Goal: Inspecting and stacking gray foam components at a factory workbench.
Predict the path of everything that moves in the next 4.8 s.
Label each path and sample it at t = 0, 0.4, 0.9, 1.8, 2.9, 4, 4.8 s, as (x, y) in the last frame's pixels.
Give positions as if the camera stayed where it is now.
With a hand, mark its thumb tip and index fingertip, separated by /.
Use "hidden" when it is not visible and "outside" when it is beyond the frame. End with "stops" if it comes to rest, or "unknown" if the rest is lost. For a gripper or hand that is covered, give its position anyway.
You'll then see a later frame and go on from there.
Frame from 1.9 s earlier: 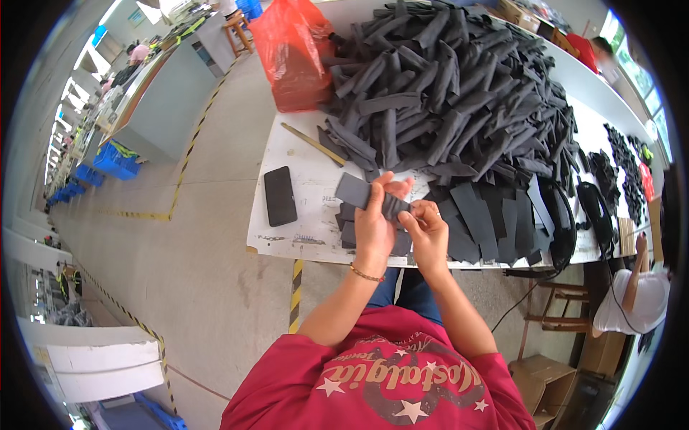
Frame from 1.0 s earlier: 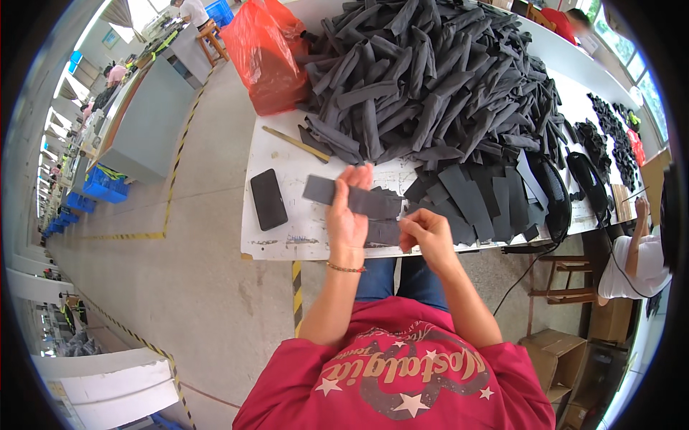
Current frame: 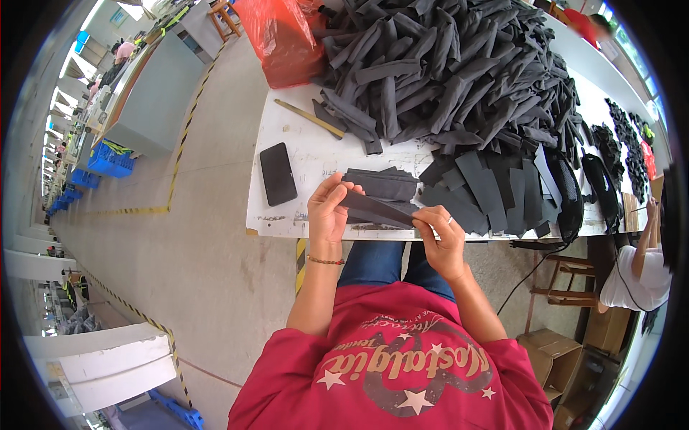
gray fabric sleeve: (348, 111) (348, 111) (350, 112) (364, 142) (373, 156) (373, 152) (339, 159)
flat black foam insert: hidden (438, 204) (445, 205) (417, 189) (425, 180) (436, 179) (395, 184)
left hand: (341, 187)/(340, 175) (354, 199)/(350, 190) (355, 121)/(351, 118) (365, 144)/(364, 146) (379, 150)/(379, 149) (388, 151)/(386, 149) (365, 151)/(384, 148)
right hand: (419, 221)/(419, 214) (416, 216)/(417, 214) (446, 221)/(453, 205) (422, 207)/(426, 196) (422, 187)/(421, 170) (426, 184)/(423, 166) (406, 204)/(410, 190)

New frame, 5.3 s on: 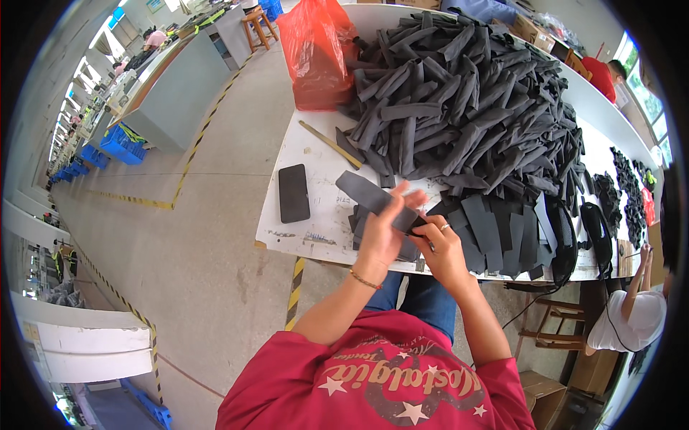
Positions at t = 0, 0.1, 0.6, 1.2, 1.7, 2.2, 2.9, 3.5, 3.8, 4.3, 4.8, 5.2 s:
gray fabric sleeve: (376, 199) (378, 197) (382, 201) (378, 200) (383, 207) (386, 216) (403, 218) stops
gray fabric sleeve: (350, 145) (350, 145) (350, 145) (350, 145) (350, 145) (350, 145) (347, 148) (334, 153) (347, 166) (365, 168) (385, 182) (393, 188)
flat black foam insert: hidden hidden hidden hidden hidden hidden hidden hidden (459, 229) (464, 224) (424, 222) (435, 218)
left hand: (400, 193)/(415, 191) (379, 180)/(393, 174) (390, 190)/(405, 186) (380, 187)/(398, 181) (360, 183)/(374, 179) (337, 182)/(349, 179) (350, 152)/(343, 154) (335, 155)/(339, 156) (353, 172)/(358, 165) (368, 169)/(371, 165) (392, 181)/(394, 177) (401, 189)/(404, 183)
right hand: (416, 238)/(419, 232) (418, 238)/(423, 233) (415, 236)/(421, 232) (406, 234)/(412, 229) (410, 215)/(414, 215) (413, 222)/(415, 224) (450, 257)/(459, 241) (445, 256)/(458, 245) (450, 260)/(453, 253) (466, 225)/(474, 219) (425, 232)/(434, 210) (433, 222)/(436, 210)

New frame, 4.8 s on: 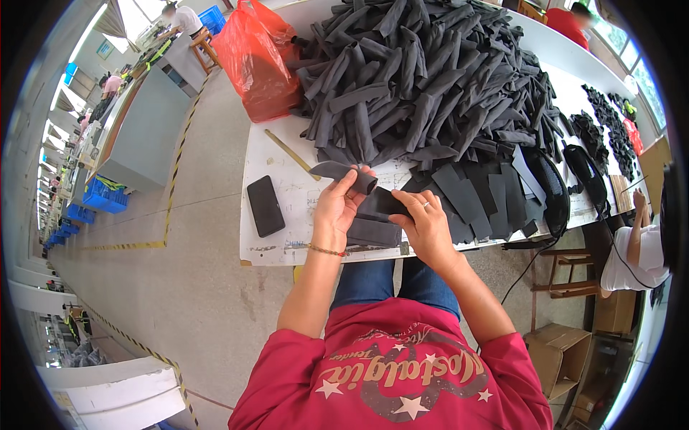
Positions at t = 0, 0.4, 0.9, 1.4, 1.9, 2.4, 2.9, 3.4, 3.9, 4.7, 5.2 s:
gray fabric sleeve: (344, 175) (354, 179) (350, 176) (339, 177) (333, 188) (356, 197) (355, 194) (354, 195) (352, 197) (361, 214) (369, 233)
flat black foam insert: (396, 205) (406, 199) (402, 196) (391, 202) (383, 210) (401, 211) hidden hidden hidden hidden hidden
left hand: (353, 171)/(355, 167) (364, 178)/(367, 171) (358, 174)/(361, 167) (376, 179)/(370, 163) (359, 180)/(372, 176) (350, 174)/(362, 167) (358, 178)/(371, 171) (354, 179)/(366, 170) (346, 178)/(359, 165) (321, 193)/(328, 192) (344, 157)/(342, 155)
right hand: (397, 216)/(399, 192) (403, 204)/(402, 192) (402, 204)/(400, 187) (381, 212)/(387, 181) (393, 225)/(395, 209) (402, 225)/(405, 218) (396, 219)/(399, 213) (392, 215)/(396, 208) (399, 200)/(399, 208) (392, 214)/(392, 214) (428, 226)/(435, 212)

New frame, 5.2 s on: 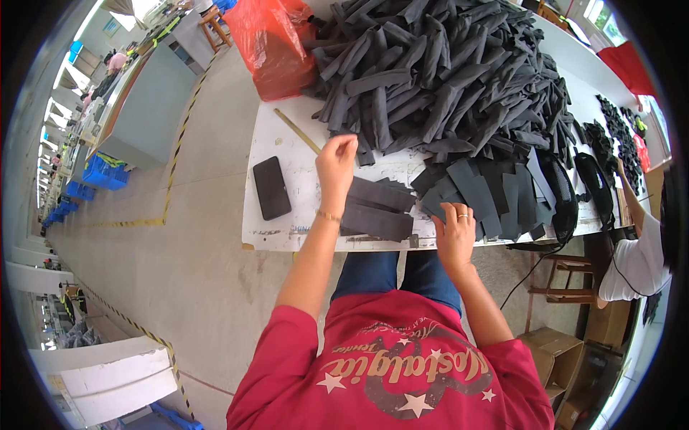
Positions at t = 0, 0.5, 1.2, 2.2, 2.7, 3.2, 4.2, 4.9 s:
gray fabric sleeve: (381, 118) (384, 120) (359, 155) (347, 166) (358, 171) (360, 172) (337, 165) (338, 175)
flat black foam insert: (441, 206) (444, 208) (427, 197) (418, 188) (420, 184) (417, 189) (387, 197) (386, 199)
left hand: (355, 142)/(352, 139) (380, 130)/(379, 130) (364, 155)/(366, 155) (354, 156)/(363, 156) (365, 160)/(375, 162) (365, 159)/(377, 165) (379, 169)/(389, 160) (372, 177)/(386, 167)
right hand: (437, 219)/(445, 206) (442, 232)/(443, 226) (416, 212)/(432, 201) (420, 198)/(421, 177) (422, 190)/(418, 175) (424, 193)/(416, 179) (387, 204)/(394, 186) (393, 217)/(395, 204)

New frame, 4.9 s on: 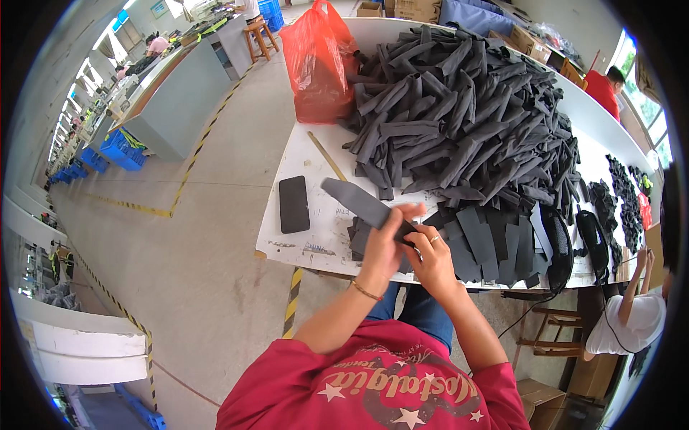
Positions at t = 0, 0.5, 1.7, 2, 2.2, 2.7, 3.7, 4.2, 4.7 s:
gray fabric sleeve: (364, 204) (372, 214) (376, 214) (378, 225) (382, 221) (378, 237) (393, 254) stops
gray fabric sleeve: hidden hidden hidden hidden hidden (368, 143) (366, 129) (363, 165) (389, 188)
flat black foam insert: hidden hidden hidden hidden hidden (448, 251) (446, 251) (451, 250) (434, 235)
left hand: (395, 210)/(408, 205) (378, 204)/(393, 198) (366, 196)/(381, 183) (342, 198)/(352, 190) (349, 196)/(357, 190) (333, 208)/(343, 203) (362, 147)/(355, 148) (360, 169)/(368, 170) (392, 197)/(401, 191)
right hand: (406, 249)/(411, 238) (405, 248)/(412, 244) (409, 222)/(411, 221) (408, 238)/(413, 235) (398, 242)/(403, 243) (411, 270)/(417, 260) (443, 265)/(453, 247) (453, 261)/(453, 256) (423, 250)/(437, 243)

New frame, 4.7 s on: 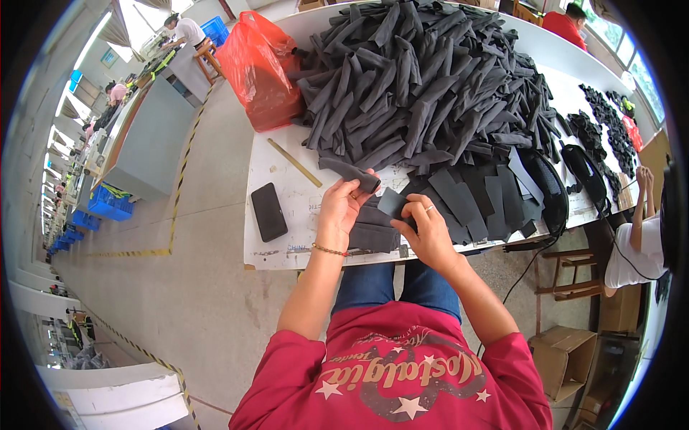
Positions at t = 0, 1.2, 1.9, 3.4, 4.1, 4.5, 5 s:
gray fabric sleeve: (350, 172) (346, 177) (329, 184) (335, 197) (335, 198) (317, 195) (337, 204)
flat black foam insert: (401, 207) (391, 196) (376, 207) hidden hidden hidden hidden
left hand: (356, 180)/(364, 171) (372, 184)/(371, 167) (365, 186)/(377, 178) (341, 185)/(354, 173) (342, 187)/(356, 176) (318, 181)/(332, 166) (306, 189)/(313, 181)
right hand: (397, 225)/(409, 214) (391, 207)/(394, 187) (386, 224)/(390, 215) (382, 222)/(385, 218) (382, 220)/(383, 216) (377, 206)/(382, 208) (376, 207)/(380, 206)

